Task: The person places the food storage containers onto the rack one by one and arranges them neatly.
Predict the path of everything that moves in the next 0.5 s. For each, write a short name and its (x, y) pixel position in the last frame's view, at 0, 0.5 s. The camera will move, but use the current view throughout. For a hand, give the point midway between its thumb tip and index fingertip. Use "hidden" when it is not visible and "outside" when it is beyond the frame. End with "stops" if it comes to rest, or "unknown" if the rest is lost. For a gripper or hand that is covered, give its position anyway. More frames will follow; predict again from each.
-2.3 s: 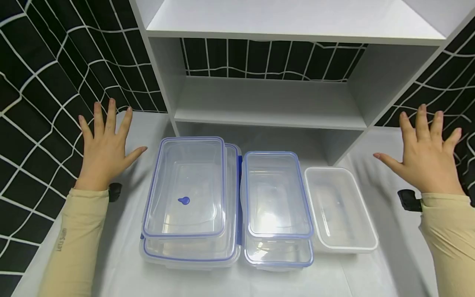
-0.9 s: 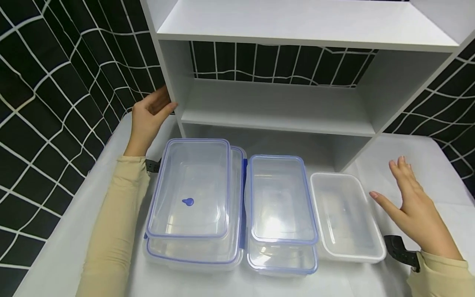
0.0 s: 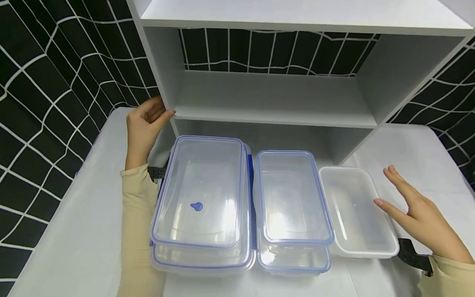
right hand: (378, 181) (377, 199)

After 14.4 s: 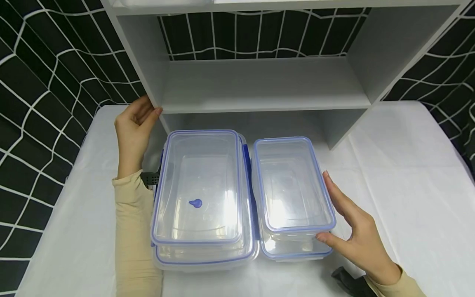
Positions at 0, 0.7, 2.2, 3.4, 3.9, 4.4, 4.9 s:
right hand: (324, 202) (312, 205) (314, 206) (318, 201) (316, 203) (316, 202) (319, 198)

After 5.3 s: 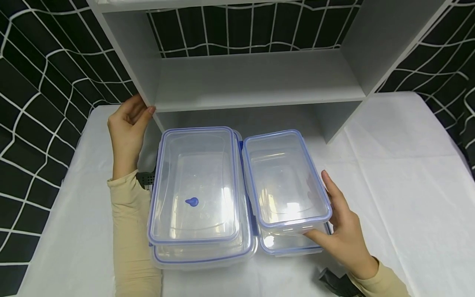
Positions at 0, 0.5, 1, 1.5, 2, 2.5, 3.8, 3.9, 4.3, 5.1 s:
small deep container with blue-rimmed lid: (286, 181) (286, 178) (292, 175) (300, 172) (306, 168) (320, 152) (344, 83) (346, 75) (338, 41) outside
right hand: (314, 197) (315, 196) (321, 194) (328, 194) (334, 192) (346, 180) unknown

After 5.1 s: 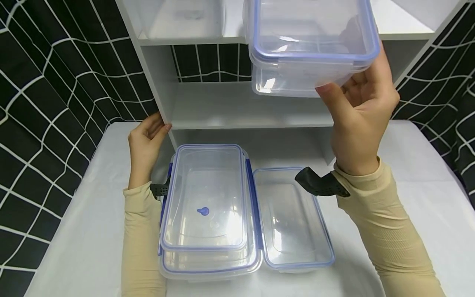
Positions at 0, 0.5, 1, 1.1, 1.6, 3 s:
small deep container with blue-rimmed lid: (312, 29) (302, 23) (296, 19) (294, 16) (283, 13) hidden
right hand: (332, 65) (324, 39) (317, 27) (316, 26) (308, 13) unknown

